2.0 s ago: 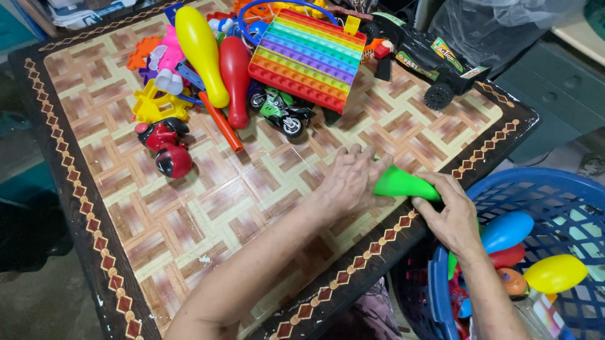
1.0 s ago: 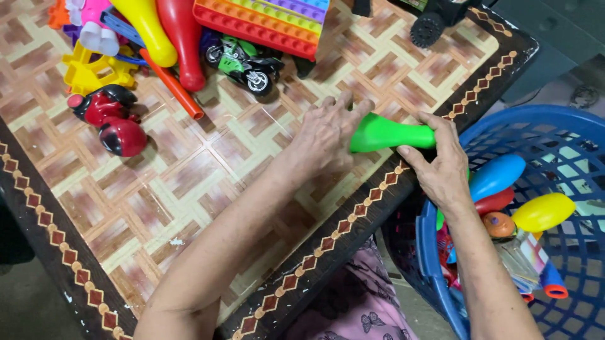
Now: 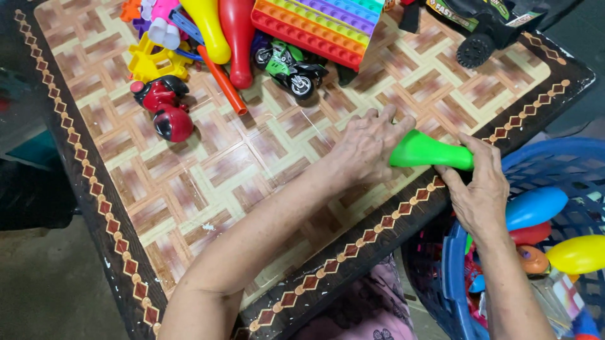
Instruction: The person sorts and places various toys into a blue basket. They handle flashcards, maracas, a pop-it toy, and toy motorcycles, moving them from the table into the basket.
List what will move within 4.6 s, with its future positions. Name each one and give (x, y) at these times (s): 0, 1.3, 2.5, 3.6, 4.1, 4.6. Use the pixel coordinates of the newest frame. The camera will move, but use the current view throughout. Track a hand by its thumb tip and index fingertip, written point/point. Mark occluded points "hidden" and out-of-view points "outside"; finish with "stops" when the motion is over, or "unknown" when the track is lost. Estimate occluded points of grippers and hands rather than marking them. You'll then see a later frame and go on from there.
green plastic bowling pin: (419, 150) (582, 277) (512, 337) hidden hidden hidden
rainbow pop-it toy: (319, 23) (319, 23) (319, 23) (319, 23) outside outside
left hand: (398, 173)/(410, 121) (548, 315)/(551, 248) (529, 256)/(560, 212) (371, 158)/(367, 110) (366, 138)/(352, 97) (367, 133)/(352, 93)
right hand: (437, 166)/(463, 137) outside (540, 247)/(569, 209) (374, 120)/(384, 94) (371, 55)/(370, 52) (377, 52)/(376, 54)

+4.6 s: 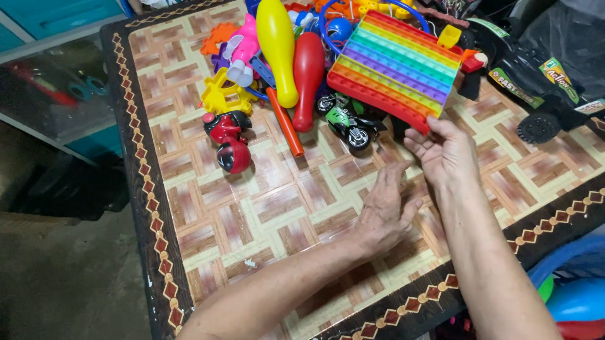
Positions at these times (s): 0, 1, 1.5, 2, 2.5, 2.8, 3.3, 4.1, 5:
rainbow pop-it toy: (395, 69) (432, 157) (448, 166) (461, 169) (511, 196) (552, 157) (490, 219) (473, 205) (452, 201)
black perforated plastic piece: hidden hidden (387, 110) (387, 110) (387, 110) (387, 110) (387, 110) (387, 110) (391, 132)
left hand: (418, 201)/(407, 160) (422, 217)/(429, 207) (469, 260)/(460, 251) (400, 211)/(437, 166) (412, 167)/(444, 130) (409, 169)/(433, 134) (429, 220)/(425, 177) (423, 185)/(427, 162) (373, 168)/(385, 134)
right hand: (434, 119)/(432, 120) (487, 206)/(479, 200) (503, 218)/(494, 208) (525, 219)/(511, 210) (512, 224)/(502, 210) (595, 233)/(528, 207) (519, 222)/(551, 207) (466, 215)/(504, 189) (463, 216)/(499, 193)

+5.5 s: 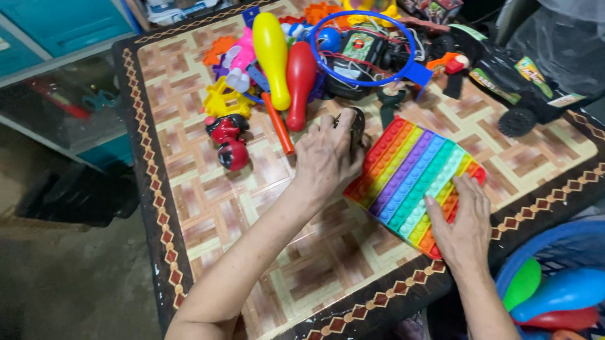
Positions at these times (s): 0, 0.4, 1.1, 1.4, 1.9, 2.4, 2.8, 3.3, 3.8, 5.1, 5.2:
rainbow pop-it toy: (414, 183) (412, 187) (412, 185) (416, 184) (417, 183) (423, 190) (420, 188) (418, 188) (429, 190) stops
black perforated plastic piece: (354, 127) (343, 128) (363, 93) (332, 79) (315, 74) (434, 175) (433, 178) (430, 181) (453, 189) stops
left hand: (362, 143)/(350, 115) (345, 131)/(332, 108) (345, 98)/(321, 69) (295, 77)/(290, 66) (279, 68)/(274, 60) (411, 185)/(407, 155) (413, 201)/(410, 170) (416, 211)/(412, 176) (422, 215)/(438, 184) (419, 190)/(402, 162) (417, 189)/(402, 163)
right hand: (428, 201)/(458, 178) (427, 203)/(457, 181) (431, 201)/(460, 178) (433, 200)/(464, 178) (434, 200)/(466, 179) (434, 201)/(467, 179) (436, 205)/(465, 181) (440, 206)/(467, 182) (462, 202)/(485, 178) (486, 191)/(488, 192) (483, 191)/(488, 191)

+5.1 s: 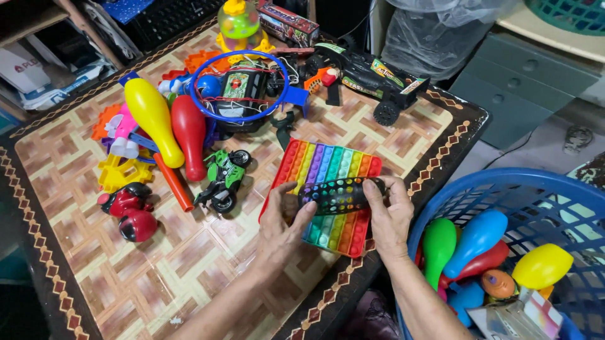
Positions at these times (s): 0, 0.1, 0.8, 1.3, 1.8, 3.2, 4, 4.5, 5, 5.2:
black perforated plastic piece: (338, 195) (340, 195) (330, 202) (324, 206) (329, 214) (435, 277) (510, 303) (518, 306) (513, 290) (511, 290)
left hand: (312, 205)/(294, 184) (310, 205)/(294, 184) (306, 202)/(297, 195) (300, 203)/(285, 189) (316, 221)/(305, 197) (403, 288)/(391, 241) (467, 322)/(461, 278) (462, 313)/(459, 275) (455, 316)/(455, 284) (433, 308)/(435, 275)
right hand: (368, 185)/(372, 184) (365, 186)/(371, 184) (359, 186)/(366, 190) (363, 186)/(369, 192) (367, 188)/(371, 189) (482, 266)/(480, 254) (546, 301)/(550, 290) (541, 295)/(548, 284) (520, 283)/(538, 268) (490, 283)/(504, 264)

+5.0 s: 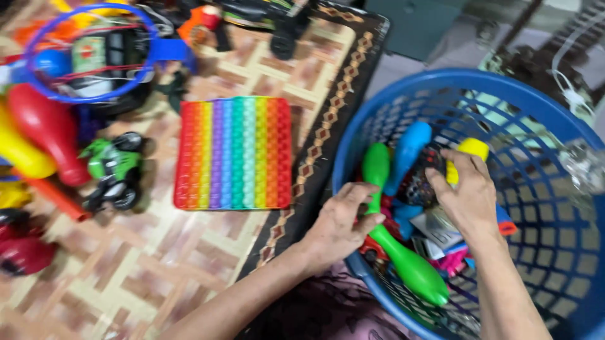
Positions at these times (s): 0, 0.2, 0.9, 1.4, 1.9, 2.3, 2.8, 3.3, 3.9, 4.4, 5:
rainbow pop-it toy: (234, 153) (234, 153) (231, 154) (219, 146) (159, 141) (235, 175) (240, 178) (239, 183) (244, 183) (239, 184) (241, 176)
black perforated plastic piece: (423, 178) (419, 178) (383, 196) stops
left hand: (379, 216)/(375, 189) (357, 215)/(354, 186) (193, 162)/(163, 144) (171, 153)/(163, 141) (105, 145)/(72, 116) (171, 152)/(162, 138) (180, 156)/(173, 142) (183, 170)/(180, 148) (186, 171)/(186, 146) (208, 176)/(187, 145) (203, 167)/(190, 134)
right hand: (431, 171)/(444, 154) (406, 179)/(417, 158) (280, 151)/(294, 123) (274, 134)/(275, 118) (266, 101)/(271, 74) (287, 122)/(283, 119) (283, 135)/(277, 129) (271, 139)/(266, 126) (282, 133)/(281, 131) (265, 147)/(262, 128) (279, 148)/(279, 125)

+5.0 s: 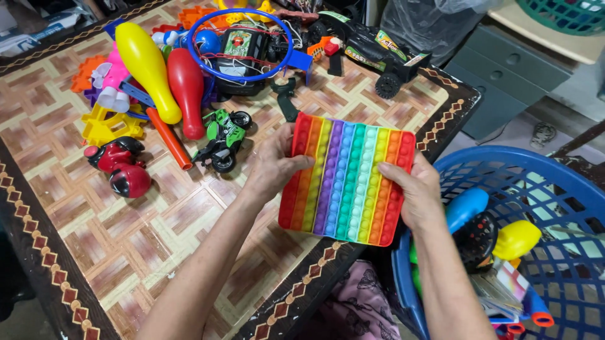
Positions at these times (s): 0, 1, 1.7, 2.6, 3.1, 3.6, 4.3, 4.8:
left hand: (311, 161)/(312, 131) (317, 185)/(308, 151) (321, 179)/(322, 146) (309, 164)/(301, 155) (312, 185)/(307, 148) (311, 174)/(298, 149) (305, 178)/(308, 148) (303, 173)/(296, 149)
right hand: (381, 168)/(386, 149) (367, 204)/(379, 159) (372, 197)/(382, 163) (378, 193)/(376, 169) (376, 192)/(378, 165) (367, 202)/(374, 165) (369, 200)/(382, 167) (369, 199)/(382, 163)

